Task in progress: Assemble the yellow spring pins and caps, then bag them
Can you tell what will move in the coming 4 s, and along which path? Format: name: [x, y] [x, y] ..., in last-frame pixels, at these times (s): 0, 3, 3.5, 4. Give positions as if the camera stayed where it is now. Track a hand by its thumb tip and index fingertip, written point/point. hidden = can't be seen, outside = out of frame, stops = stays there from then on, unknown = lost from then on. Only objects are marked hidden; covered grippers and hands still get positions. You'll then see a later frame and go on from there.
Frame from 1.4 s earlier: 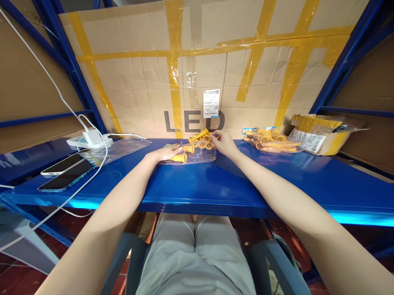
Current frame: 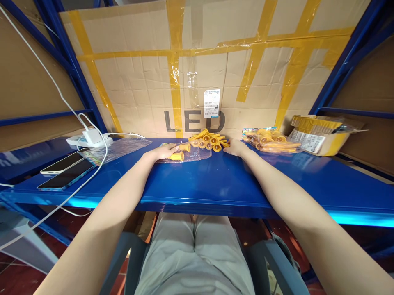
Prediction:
clear plastic bag: [192, 156] [191, 163] stops
yellow spring pin with cap: [226, 145] [200, 152] [200, 153] [198, 155]
left hand: [181, 146]/[178, 144] [179, 145]/[175, 152] [178, 145]/[175, 152] [176, 140]/[176, 144]
right hand: [223, 150]/[225, 146] [207, 155]/[207, 156] [205, 156]/[206, 159] [201, 156]/[202, 157]

